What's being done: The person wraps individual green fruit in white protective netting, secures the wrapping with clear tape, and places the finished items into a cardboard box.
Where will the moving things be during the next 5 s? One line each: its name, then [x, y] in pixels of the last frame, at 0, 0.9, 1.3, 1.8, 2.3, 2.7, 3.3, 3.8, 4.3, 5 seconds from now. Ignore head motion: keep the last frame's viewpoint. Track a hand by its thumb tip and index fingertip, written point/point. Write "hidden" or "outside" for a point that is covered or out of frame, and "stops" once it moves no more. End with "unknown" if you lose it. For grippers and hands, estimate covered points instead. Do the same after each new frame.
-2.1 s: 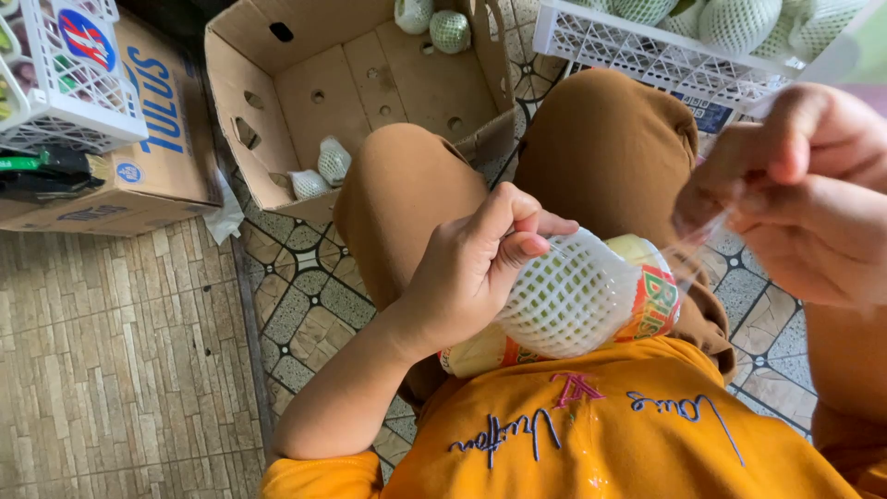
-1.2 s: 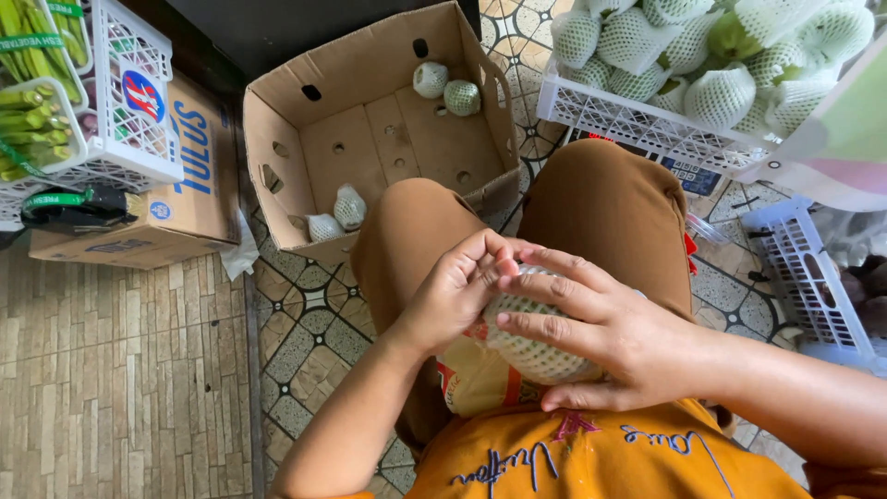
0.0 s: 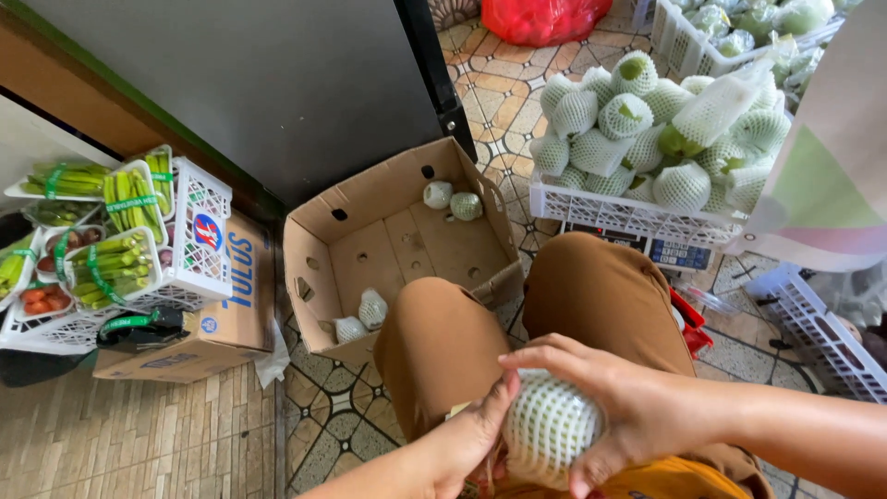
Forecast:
green fruit in white foam net: [550, 427] [552, 394] [555, 385] [552, 378] [539, 313] [535, 308] [557, 335] [534, 355] [512, 360] [495, 260]
clear and red utility knife: [707, 298] [707, 298] [707, 298] [707, 298] [707, 298] [735, 307] [638, 442] [732, 396] [641, 420] [523, 266]
left hand: [509, 369]/[552, 398] outside/[552, 354] [577, 450]/[555, 350] [539, 458]/[535, 337] [555, 396]/[527, 290] [562, 374]/[543, 284] [587, 390]/[554, 286] [568, 407]/[527, 294] [552, 404]/[505, 288] [470, 232]/[500, 247]
right hand: outside/[501, 368] [555, 382]/[513, 357] [552, 314]/[530, 375] [694, 280]/[684, 280] [714, 308]/[693, 275] [755, 335]/[746, 313] [723, 480]/[625, 434] [777, 406]/[743, 360] [659, 453]/[634, 377] [521, 271]/[527, 252]

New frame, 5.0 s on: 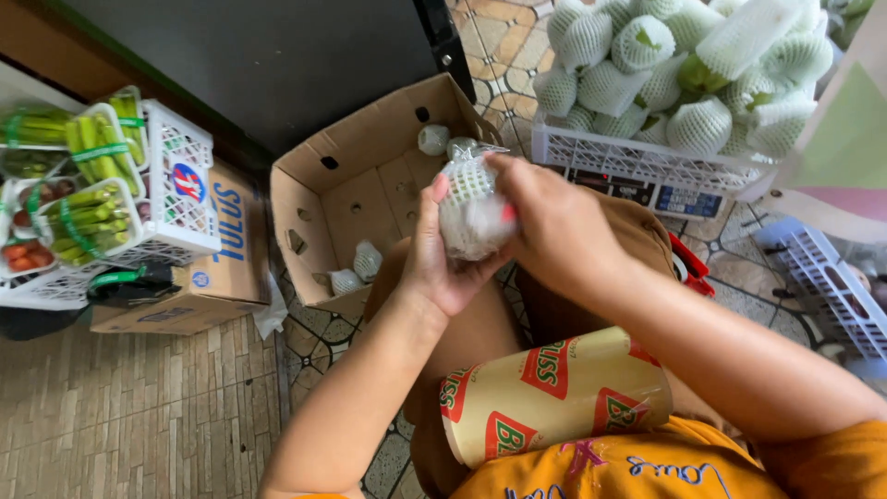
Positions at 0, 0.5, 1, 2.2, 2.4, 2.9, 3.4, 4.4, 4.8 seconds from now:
green fruit in white foam net: [474, 205] [368, 168] [424, 225] [414, 223] stops
green fruit in white foam net: [712, 64] [712, 64] [712, 64] [634, 114] [615, 127] [532, 188] [539, 204] [528, 209] [533, 209]
clear and red utility knife: [502, 211] [700, 150] [669, 246] [680, 254] [680, 254] [680, 254] [680, 254] hidden hidden
left hand: [449, 175]/[483, 192] [338, 135]/[355, 159] [441, 242]/[411, 213] [373, 206]/[350, 188] [539, 204]/[496, 123] [519, 192]/[526, 163] [516, 193]/[539, 179] [503, 187]/[544, 193] [514, 188]/[550, 179]
right hand: [504, 217]/[511, 196] [687, 181]/[691, 176] [686, 274]/[685, 252] unknown

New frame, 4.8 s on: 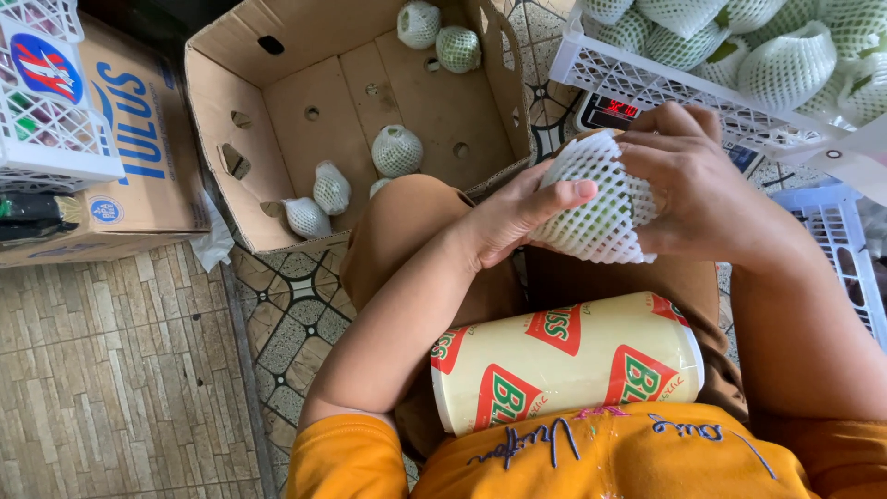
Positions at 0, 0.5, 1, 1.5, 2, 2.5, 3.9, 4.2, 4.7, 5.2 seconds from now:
green fruit in white foam net: [593, 198] [585, 191] [580, 186] [583, 162] [580, 182] [646, 241] [697, 199] [648, 204] [583, 238] [573, 266]
yellow Bliss roll of clear film: [564, 362] [564, 362] [564, 362] [564, 362] [564, 362] [564, 362] [585, 411] [581, 415] [575, 424] [581, 428]
left hand: [592, 188]/[621, 153] [574, 190]/[595, 150] [590, 201]/[574, 154] [570, 150]/[575, 136] [571, 179]/[585, 166] [564, 273]/[619, 302] [654, 367]/[628, 361] [664, 358]/[654, 345] [628, 456]/[610, 383] [591, 438]/[590, 422]
right hand: [637, 240]/[618, 184] [608, 233]/[614, 185] [605, 218]/[595, 158] [611, 158]/[635, 156] [611, 173]/[629, 154] [686, 352]/[630, 217] [737, 284]/[736, 192] [683, 279]/[670, 197] [606, 291]/[591, 225] [595, 336]/[566, 253]

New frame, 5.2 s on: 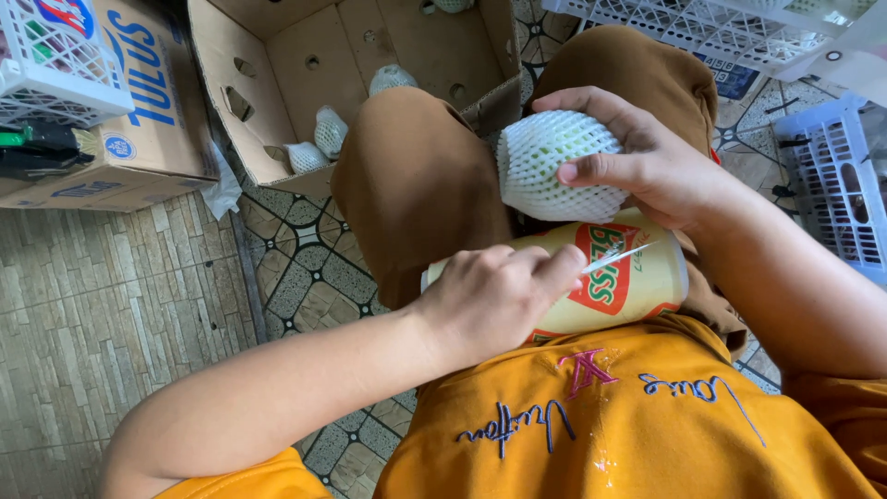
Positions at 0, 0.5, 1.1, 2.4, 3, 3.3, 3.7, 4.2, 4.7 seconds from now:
green fruit in white foam net: [561, 166] [547, 210] [556, 227] [532, 257] [543, 249] [546, 258] [561, 309] [578, 282] [567, 262]
yellow Bliss roll of clear film: [557, 281] [559, 290] [546, 265] stops
left hand: [563, 282]/[562, 264] [636, 317]/[641, 331] [564, 162]/[541, 145] [539, 178]/[533, 179] [521, 251]/[524, 171] [554, 266]/[532, 214] [567, 382]/[547, 254] [491, 302]/[532, 213] [575, 321]/[560, 184]
right hand: [565, 177]/[540, 110] [558, 257]/[513, 167] [634, 215]/[529, 180] [528, 332]/[487, 246] [554, 318]/[511, 242] [559, 327]/[513, 227] [573, 386]/[538, 321] [600, 305]/[541, 226] [586, 213]/[510, 209]

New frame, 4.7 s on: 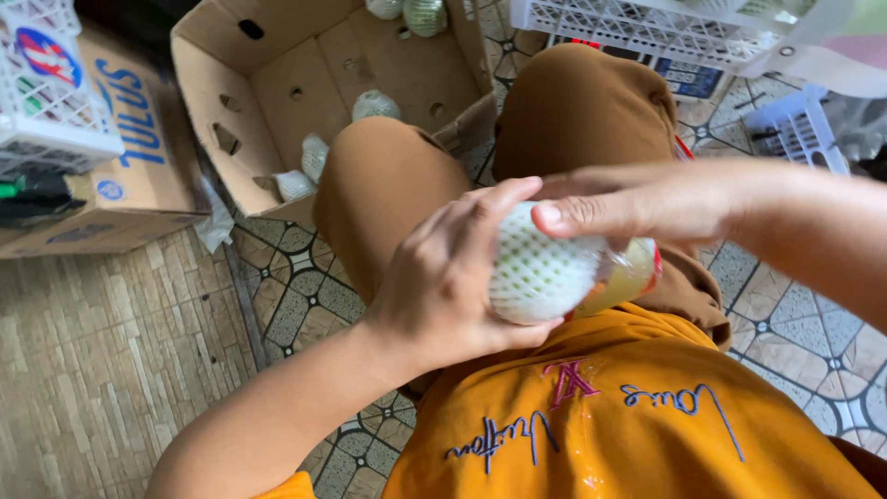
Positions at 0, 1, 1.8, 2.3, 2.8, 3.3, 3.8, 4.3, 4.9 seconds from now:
green fruit in white foam net: [543, 263] [504, 207] [499, 208] [488, 200] [460, 165] [420, 117] [292, 32] [469, 82] outside
yellow Bliss roll of clear film: [610, 281] [610, 281] [610, 281] [610, 281] [610, 281] [514, 236] [520, 244] [544, 262] [544, 262]
clear and red utility knife: hidden hidden [592, 270] [495, 356] [705, 193] [504, 432] [526, 297] [543, 33] outside
left hand: [558, 320]/[528, 189] [509, 232]/[501, 168] [518, 247]/[496, 173] [503, 231]/[490, 170] [412, 185]/[485, 144] [380, 95]/[440, 84] unknown
right hand: [552, 214]/[487, 217] [710, 148]/[704, 117] [668, 273]/[603, 256] [557, 366]/[509, 344] [712, 225]/[691, 156] [504, 341]/[453, 332] [542, 297]/[499, 259] [473, 177]/outside outside

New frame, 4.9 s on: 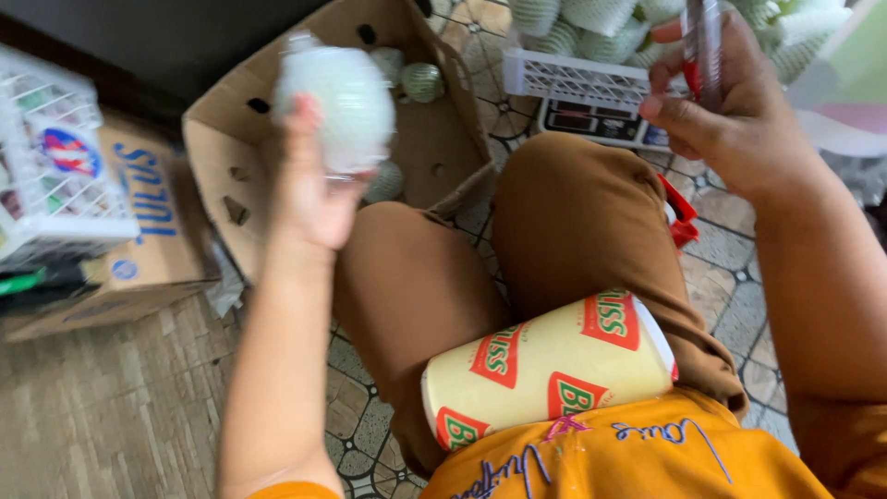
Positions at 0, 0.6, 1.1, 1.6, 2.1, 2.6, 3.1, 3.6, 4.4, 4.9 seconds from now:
green fruit in white foam net: [337, 108] [315, 198] [323, 219] [315, 222] [326, 240] stops
green fruit in white foam net: hidden hidden outside outside [529, 55] [490, 148] [518, 158] [511, 156] [563, 161] [530, 209]
clear and red utility knife: [701, 49] [666, 206] [695, 196] hidden hidden hidden hidden hidden hidden hidden
left hand: [301, 111]/[331, 92] [315, 177]/[294, 215] [341, 220]/[302, 232] [323, 215]/[286, 224] [459, 89]/[460, 45] [494, 180]/[446, 115] [493, 198]/[494, 158] [489, 188]/[474, 172] [551, 362]/[514, 248] [534, 378]/[550, 372]
right hand: [648, 115]/[662, 53] [681, 223]/[677, 213] outside outside [578, 66]/outside [540, 108]/[549, 113] [563, 104]/[568, 99] [546, 186]/[569, 111] [576, 207]/[586, 105] [546, 243]/[538, 154]

